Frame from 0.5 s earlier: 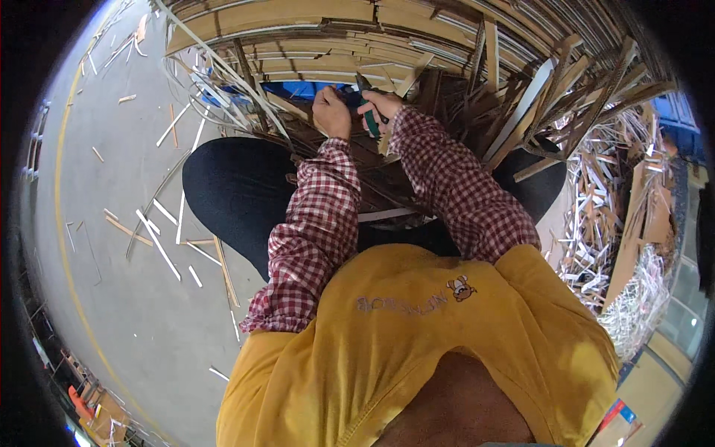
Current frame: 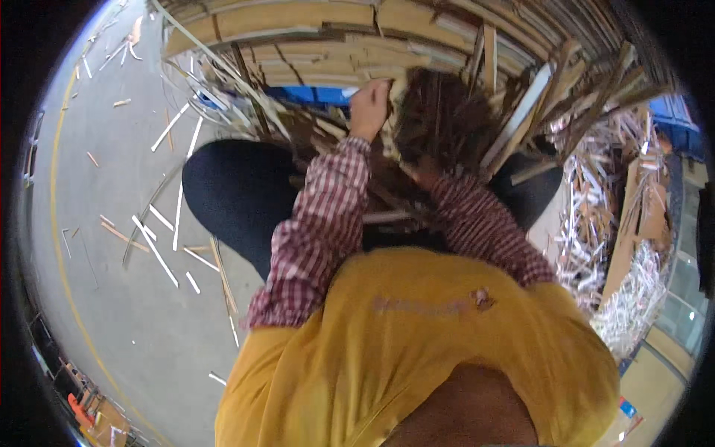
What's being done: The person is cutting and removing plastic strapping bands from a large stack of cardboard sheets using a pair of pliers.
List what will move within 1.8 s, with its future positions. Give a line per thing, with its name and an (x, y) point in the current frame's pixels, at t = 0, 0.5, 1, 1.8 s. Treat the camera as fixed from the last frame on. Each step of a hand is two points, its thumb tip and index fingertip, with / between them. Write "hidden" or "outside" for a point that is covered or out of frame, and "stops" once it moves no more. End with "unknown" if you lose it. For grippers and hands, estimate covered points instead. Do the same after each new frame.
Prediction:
green-handled pliers: (407, 165) (372, 120) (382, 147) (365, 117)
left hand: (376, 94)/(376, 96) (337, 100)/(346, 107) (352, 85)/(351, 89) (314, 96)/(325, 101)
right hand: (398, 153)/(398, 146) (363, 115)/(368, 130) (374, 116)/(378, 122) (356, 112)/(357, 124)

